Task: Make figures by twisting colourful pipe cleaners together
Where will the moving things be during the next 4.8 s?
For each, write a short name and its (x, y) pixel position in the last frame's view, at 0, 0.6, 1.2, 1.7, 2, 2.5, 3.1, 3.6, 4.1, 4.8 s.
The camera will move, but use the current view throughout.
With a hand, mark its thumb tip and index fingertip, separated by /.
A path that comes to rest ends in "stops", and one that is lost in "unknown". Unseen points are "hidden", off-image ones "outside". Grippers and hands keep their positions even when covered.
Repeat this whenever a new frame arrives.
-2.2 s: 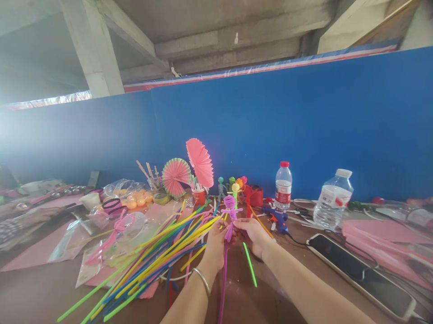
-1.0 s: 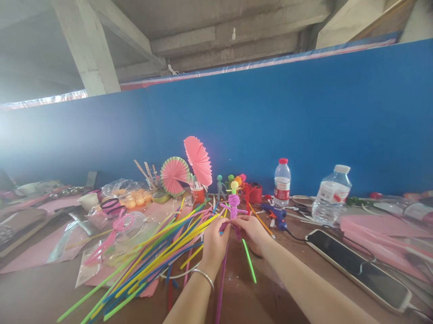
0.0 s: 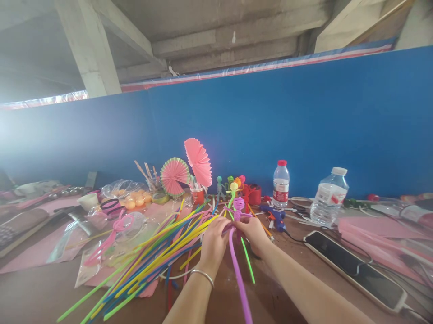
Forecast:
purple pipe cleaner figure: (237, 215) (232, 217) (236, 210) (243, 203) (259, 196) (261, 180) (262, 178) (255, 183) (266, 187) (268, 176)
left hand: (232, 229)/(234, 224) (228, 222)/(227, 223) (226, 221)/(228, 219) (228, 216)/(233, 216) (246, 206)/(251, 211) (252, 185)/(256, 197) (248, 197)/(255, 191) (241, 184)/(237, 181) (251, 188)/(254, 193) (253, 189)/(255, 187)
right hand: (233, 223)/(235, 226) (229, 225)/(227, 227) (230, 219)/(230, 227) (234, 213)/(234, 218) (247, 205)/(246, 209) (254, 185)/(249, 185) (250, 183)/(247, 187) (246, 188)/(242, 191) (254, 189)/(248, 189) (257, 179)/(253, 185)

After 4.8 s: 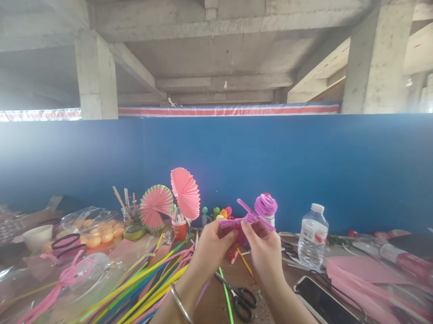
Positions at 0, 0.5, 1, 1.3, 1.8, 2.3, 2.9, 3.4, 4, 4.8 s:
purple pipe cleaner figure: (254, 217) (246, 219) (247, 220) (256, 219) (248, 216) (255, 217) (258, 222) (244, 225) (260, 218) (254, 217)
left hand: (239, 230)/(242, 228) (237, 240)/(243, 243) (230, 225)/(228, 236) (240, 234)/(241, 240) (228, 228)/(233, 232) (237, 241)/(237, 257) (227, 224)/(230, 239) (229, 233)/(231, 243) (227, 230)/(231, 241) (222, 242)/(226, 253)
right hand: (243, 220)/(239, 225) (247, 224)/(247, 229) (237, 226)/(236, 232) (243, 223)/(244, 223) (240, 224)/(239, 227) (244, 220)/(244, 219) (241, 227)/(239, 229) (242, 229)/(242, 230) (247, 219)/(245, 217) (246, 224)/(245, 222)

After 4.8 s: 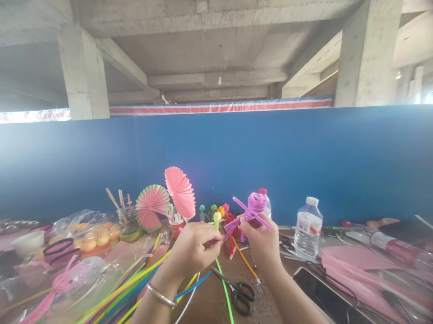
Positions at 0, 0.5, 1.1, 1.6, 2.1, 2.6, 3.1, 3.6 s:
purple pipe cleaner figure: (250, 213) (247, 218) (248, 220) (245, 226) (257, 214) (247, 224) (255, 219) (248, 227)
left hand: (218, 240)/(222, 251) (209, 220)/(211, 228) (222, 238)/(224, 248) (212, 221)/(214, 234) (227, 232)/(227, 249) (213, 219)/(214, 230) (221, 232)/(221, 246) (215, 221)/(217, 232)
right hand: (242, 221)/(240, 219) (237, 225)/(236, 227) (235, 222)/(234, 221) (236, 237)/(236, 240) (242, 217)/(242, 218) (235, 241)/(236, 242) (242, 219)/(241, 223) (233, 244)/(232, 242)

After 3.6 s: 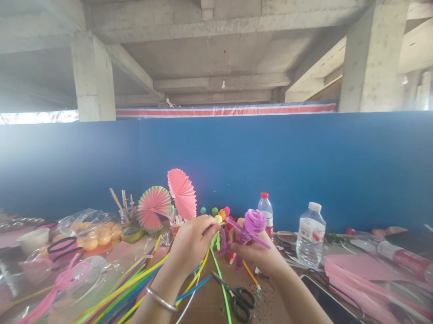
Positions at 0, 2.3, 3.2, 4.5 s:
purple pipe cleaner figure: (249, 230) (252, 232) (257, 237) (255, 232)
left hand: (217, 224)/(218, 235) (224, 246)/(224, 260) (221, 231)/(220, 246) (218, 232)/(218, 246)
right hand: (233, 248)/(232, 245) (228, 230)/(228, 231) (233, 226)/(233, 227) (231, 235)/(234, 236)

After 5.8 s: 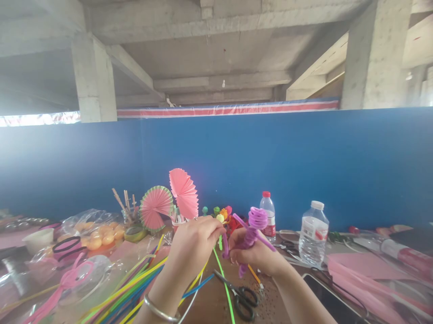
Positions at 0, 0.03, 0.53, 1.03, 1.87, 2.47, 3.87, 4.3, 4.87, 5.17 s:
purple pipe cleaner figure: (252, 232) (252, 233) (259, 229) (251, 237) (245, 232) (252, 230) (258, 232) (243, 227) (241, 233) (241, 227)
left hand: (219, 228)/(220, 236) (220, 227)/(220, 236) (227, 239)/(227, 254) (215, 224)/(217, 238) (223, 228)/(224, 241) (224, 224)/(224, 235) (231, 230)/(234, 243) (226, 231)/(229, 238) (227, 231)/(225, 236) (227, 231)/(225, 233)
right hand: (231, 254)/(232, 253) (230, 256)/(232, 255) (233, 226)/(235, 231) (227, 242)/(228, 247) unknown

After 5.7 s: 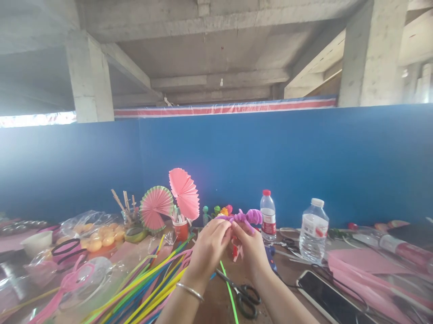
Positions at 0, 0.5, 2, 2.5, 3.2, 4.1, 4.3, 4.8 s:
purple pipe cleaner figure: (241, 218) (246, 220) (241, 214) (246, 213) (244, 206) (234, 268) (220, 259) (231, 268)
left hand: (228, 229)/(236, 226) (230, 228)/(234, 225) (230, 229)/(226, 232) (235, 229)/(233, 230) (232, 223)/(231, 221) (229, 281)/(239, 298) (224, 275)/(229, 277) (233, 288)/(238, 292)
right hand: (234, 224)/(232, 226) (235, 222)/(237, 227) (232, 229)/(230, 228) (235, 226)/(235, 229) (237, 222)/(233, 219) (239, 269)/(237, 266) (242, 272)/(240, 259) (236, 277)/(233, 273)

